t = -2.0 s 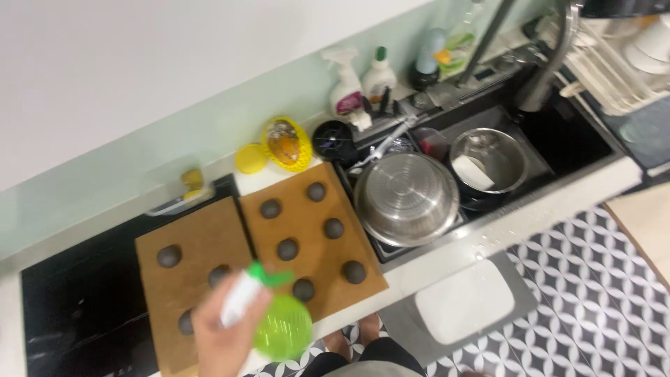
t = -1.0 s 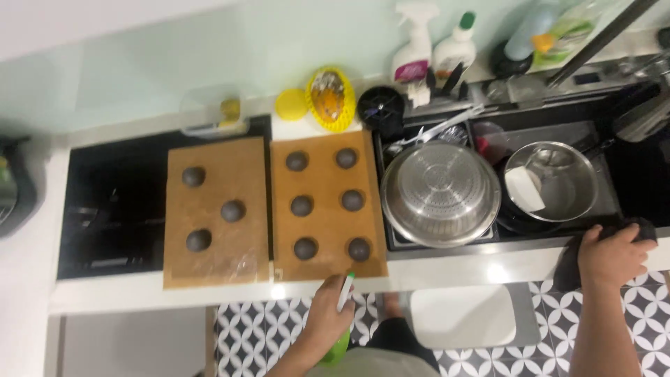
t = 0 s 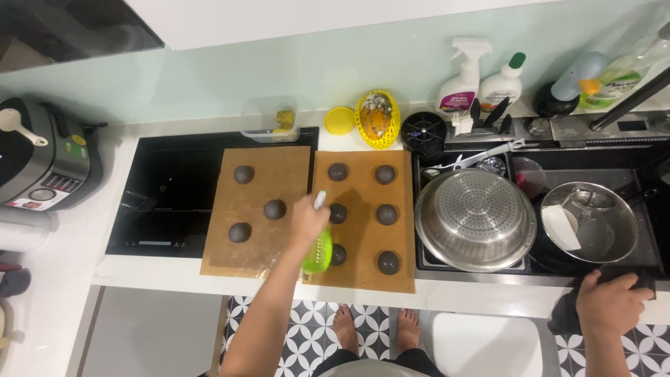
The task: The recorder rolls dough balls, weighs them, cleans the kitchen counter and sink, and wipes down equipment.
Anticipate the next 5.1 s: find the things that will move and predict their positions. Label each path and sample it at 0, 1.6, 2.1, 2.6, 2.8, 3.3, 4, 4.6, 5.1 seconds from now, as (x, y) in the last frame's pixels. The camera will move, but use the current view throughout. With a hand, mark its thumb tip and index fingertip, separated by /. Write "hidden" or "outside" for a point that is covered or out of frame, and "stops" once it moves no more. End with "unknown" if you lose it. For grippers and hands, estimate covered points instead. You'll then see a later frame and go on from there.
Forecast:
green spray bottle: (317, 243) (233, 302) (216, 245) (208, 311) (221, 285) (344, 111) (345, 118) stops
dark cleaning cloth: (591, 293) (576, 296) (569, 298) (563, 300) (561, 304) (505, 316) outside (507, 336) (523, 349)
left hand: (323, 206)/(319, 197) (224, 264)/(225, 260) (205, 213)/(206, 209) (203, 272)/(204, 258) (218, 244)/(218, 235) (346, 93)/(321, 80) (358, 336)/(353, 331) outside outside
right hand: (594, 276)/(626, 292) (574, 268)/(600, 277) unknown

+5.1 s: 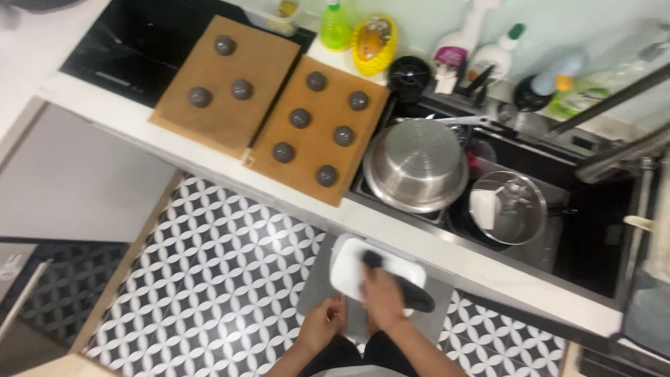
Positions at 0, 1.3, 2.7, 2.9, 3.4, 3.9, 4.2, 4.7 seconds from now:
dark cleaning cloth: (403, 285) hidden (602, 202) (589, 192) (556, 167) (551, 176) (597, 175) (585, 222)
left hand: (337, 318)/(337, 309) (599, 183)/(579, 183) (639, 207)/(612, 201) (612, 166)/(590, 177) (575, 152)/(565, 154) (563, 211)/(557, 187) (594, 195)/(598, 175) (580, 239)/(577, 211)
right hand: (366, 304)/(365, 268) (578, 177)/(548, 179) (584, 186)/(561, 188) (563, 187)/(539, 191) (575, 169)/(557, 173) (575, 142)/(565, 145) (578, 139)/(571, 144) (590, 237)/(584, 210)

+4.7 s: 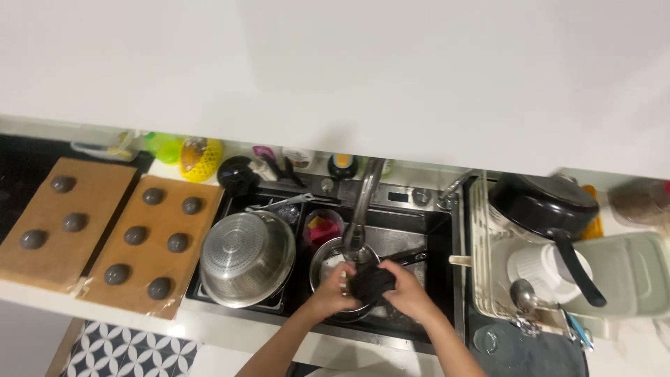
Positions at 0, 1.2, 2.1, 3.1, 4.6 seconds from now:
dark cleaning cloth: (371, 283) (388, 275) (410, 270) (429, 269) (361, 198)
left hand: (359, 305)/(356, 276) (398, 279)/(400, 270) (414, 293)/(411, 289) (420, 255)/(427, 225) (363, 171)/(374, 170)
right hand: (385, 295)/(375, 269) (382, 250)/(381, 234) (405, 249)/(402, 246) (442, 285)/(442, 281) (376, 174)/(374, 172)

